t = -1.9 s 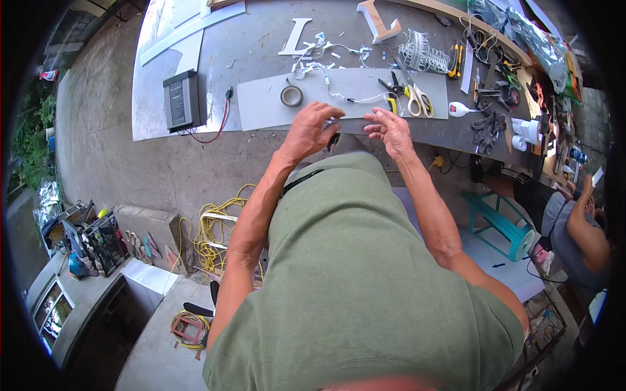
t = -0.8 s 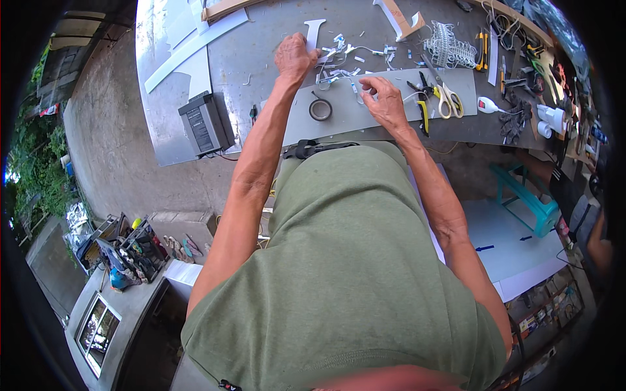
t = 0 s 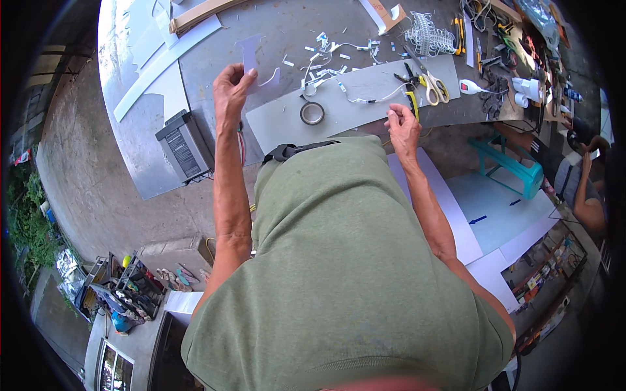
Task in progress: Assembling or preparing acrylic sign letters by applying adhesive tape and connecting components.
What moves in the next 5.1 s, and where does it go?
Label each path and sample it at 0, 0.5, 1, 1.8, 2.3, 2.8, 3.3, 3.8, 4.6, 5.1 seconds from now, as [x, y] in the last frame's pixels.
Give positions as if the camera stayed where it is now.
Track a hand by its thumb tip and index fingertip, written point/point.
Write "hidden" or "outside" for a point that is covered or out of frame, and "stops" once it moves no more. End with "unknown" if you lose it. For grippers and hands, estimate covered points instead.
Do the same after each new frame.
flat white letter L: [250, 63] [272, 113] [274, 121] [270, 148] stops
white wired LED module string: [343, 89] [349, 85] [362, 69] [351, 83] [316, 95] [267, 108] [264, 115] [258, 106] [246, 105] [242, 106]
left hand: [255, 69]/[251, 66] [271, 114]/[269, 107] [283, 123]/[271, 123] [347, 97]/[343, 78] [311, 100]/[317, 96] [244, 105]/[254, 96] [240, 115]/[246, 107] [233, 102]/[236, 96] [299, 108]/[288, 105] [282, 108]/[286, 109]
right hand: [388, 112]/[390, 105] [378, 102]/[376, 96] [375, 77]/[373, 72] [363, 84]/[354, 82] [341, 27]/[314, 43] [307, 115]/[288, 100] [317, 111]/[310, 106] [297, 97]/[293, 88] [284, 94]/[288, 90] [273, 100]/[279, 99]

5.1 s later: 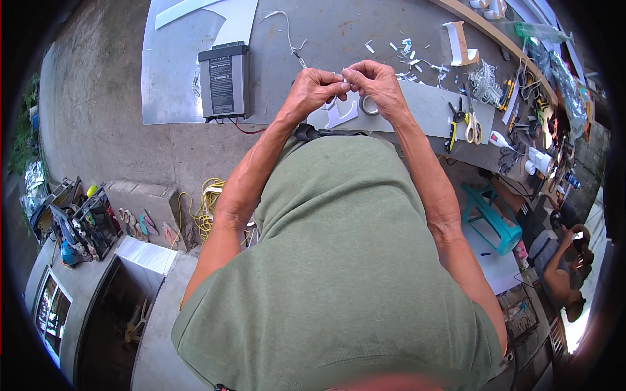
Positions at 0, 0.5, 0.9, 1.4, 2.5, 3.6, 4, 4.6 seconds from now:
white wired LED module string: [303, 65] [304, 62] [305, 66] [305, 65] [313, 73] [320, 75] [326, 77] [326, 78]
cream-handled scissors: [472, 120] [472, 120] [470, 116] [461, 114] [397, 117] [440, 106] stops
left hand: [347, 84]/[348, 87] [351, 81]/[348, 85] [355, 87]/[352, 82] [353, 88]/[349, 84] [371, 91]/[365, 86] [369, 94]/[369, 93] [368, 98]/[369, 96] [329, 85]/[329, 85]
right hand: [344, 73]/[345, 75] [356, 71]/[352, 74] [469, 126]/[472, 120] [454, 123]/[455, 118] [396, 133]/[390, 132] [371, 85]/[369, 83] [373, 88]/[369, 87] [391, 92]/[390, 67]

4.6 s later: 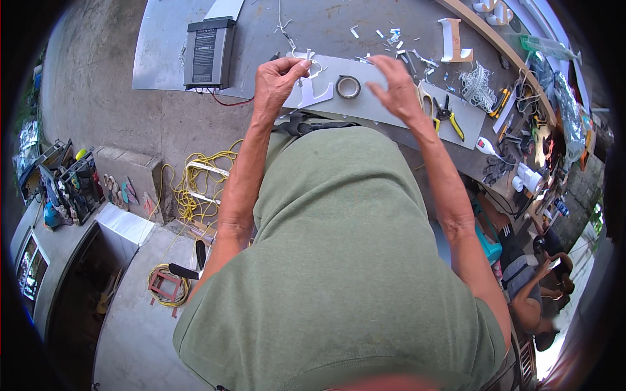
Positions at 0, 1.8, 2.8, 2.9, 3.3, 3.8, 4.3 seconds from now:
white wired LED module string: [305, 57] [293, 59] [300, 63] [301, 61] [317, 67] [308, 67] [302, 61]
hollow 3D letter L with brown paper face: [454, 42] [454, 34] [444, 64] [439, 64] [391, 69] [385, 73] [386, 78]
left hand: [307, 64]/[308, 64] [296, 89]/[292, 87] [311, 87]/[308, 84] [319, 85]/[316, 83] [355, 74]/[353, 75] [352, 76]/[346, 76] [342, 76]/[339, 73]
right hand: [374, 80]/[375, 54] [447, 34]/[457, 28] [454, 74]/[443, 46] [446, 75]/[435, 46] [396, 81]/[385, 56] [388, 88]/[381, 60] [392, 91]/[381, 64]

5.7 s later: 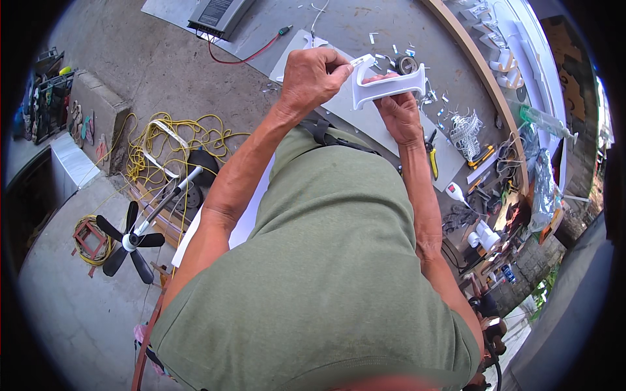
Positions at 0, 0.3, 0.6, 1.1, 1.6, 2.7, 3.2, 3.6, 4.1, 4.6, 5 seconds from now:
flat white letter L: [315, 42] [315, 42] [315, 42] [315, 42] [315, 42] [315, 42] [315, 42] [315, 42] [293, 55] stops
white wired LED module string: [314, 42] [313, 45] [314, 46] [314, 45] [314, 45] [278, 74] [273, 58] stops
hollow 3D letter L with brown paper face: [386, 86] [387, 83] [388, 83] [387, 85] [388, 87] [421, 61] [409, 45] [423, 53] stops
left hand: [350, 68]/[346, 64] [356, 70]/[352, 69] [353, 72]/[349, 74] [353, 71]/[348, 74] [354, 72]/[350, 74] [250, 49]/[248, 46] [288, 85]/[286, 81] [299, 82]/[297, 79] stops
right hand: [386, 100]/[386, 75] [384, 98]/[385, 73] [384, 100]/[387, 74] [381, 99]/[386, 75] [382, 101]/[388, 77] [417, 73]/[425, 57] [416, 60]/[417, 42] [336, 80]/[331, 72] [324, 79]/[318, 71] [319, 81]/[317, 75] [316, 82]/[315, 75]

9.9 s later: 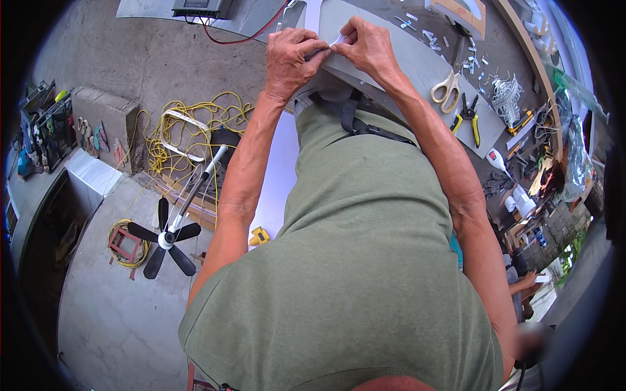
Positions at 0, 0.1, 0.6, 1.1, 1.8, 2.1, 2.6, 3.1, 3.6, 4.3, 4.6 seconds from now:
flat white letter L: [313, 19] [312, 17] [313, 17] [312, 26] [362, 20] [365, 19] [363, 16] [364, 15] [363, 13] stops
white wired LED module string: [280, 25] [279, 26] [279, 25] [281, 28] [305, 29] [305, 30] [303, 26] [307, 32] [305, 30] [302, 28] [300, 25]
left hand: [327, 55]/[324, 47] [328, 53]/[326, 47] [328, 53]/[325, 47] [278, 47]/[276, 40] [343, 59]/[343, 38] [346, 57]/[345, 46] [354, 44]/[350, 43] [357, 43]/[353, 42] [354, 43]/[353, 36] [358, 42]/[357, 37] [356, 42]/[352, 38]
right hand: [335, 46]/[345, 34] [335, 44]/[346, 33] [335, 43]/[344, 33] [336, 55]/[333, 37] [395, 41]/[389, 31] [387, 44]/[383, 33] [383, 43]/[380, 34] [388, 41]/[390, 27] [369, 43]/[366, 34] [373, 37]/[369, 29] [387, 48]/[378, 50]

